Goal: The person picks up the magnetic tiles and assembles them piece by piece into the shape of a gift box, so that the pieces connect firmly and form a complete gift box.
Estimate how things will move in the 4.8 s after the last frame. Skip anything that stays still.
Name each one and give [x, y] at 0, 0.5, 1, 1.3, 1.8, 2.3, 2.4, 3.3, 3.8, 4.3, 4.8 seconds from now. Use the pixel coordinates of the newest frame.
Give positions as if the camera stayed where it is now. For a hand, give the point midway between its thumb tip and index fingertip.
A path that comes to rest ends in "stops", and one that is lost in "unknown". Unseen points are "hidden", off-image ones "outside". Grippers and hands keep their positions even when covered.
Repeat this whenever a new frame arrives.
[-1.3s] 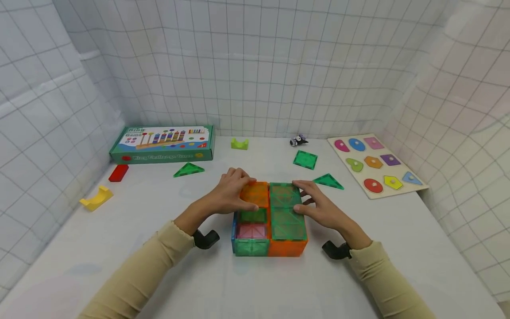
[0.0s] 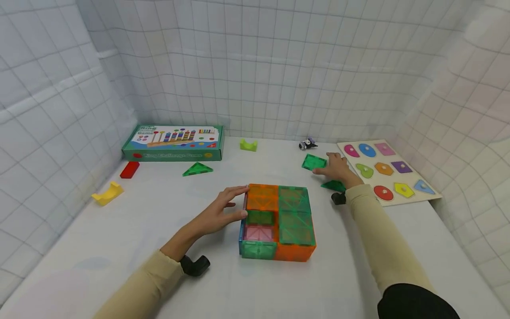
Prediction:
green square magnetic tile: [314, 163] [312, 164] [304, 155] [280, 187] [260, 227] stops
green triangular magnetic tile: [333, 186] [333, 186] [333, 186] [333, 186] [333, 186] [333, 186] [333, 186] [333, 184] [334, 187] [312, 191] [293, 204]
right hand: [312, 163] [311, 167] [302, 162] [281, 192] [262, 229] [264, 228] [266, 224] [329, 180] [329, 184] [308, 191] [286, 204]

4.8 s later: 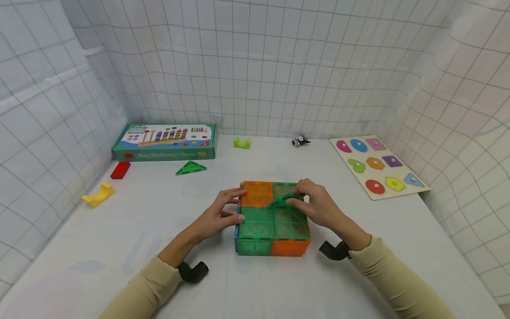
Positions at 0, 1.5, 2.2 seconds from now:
left hand: [237, 203] [179, 168] unknown
right hand: [280, 201] [291, 210] unknown

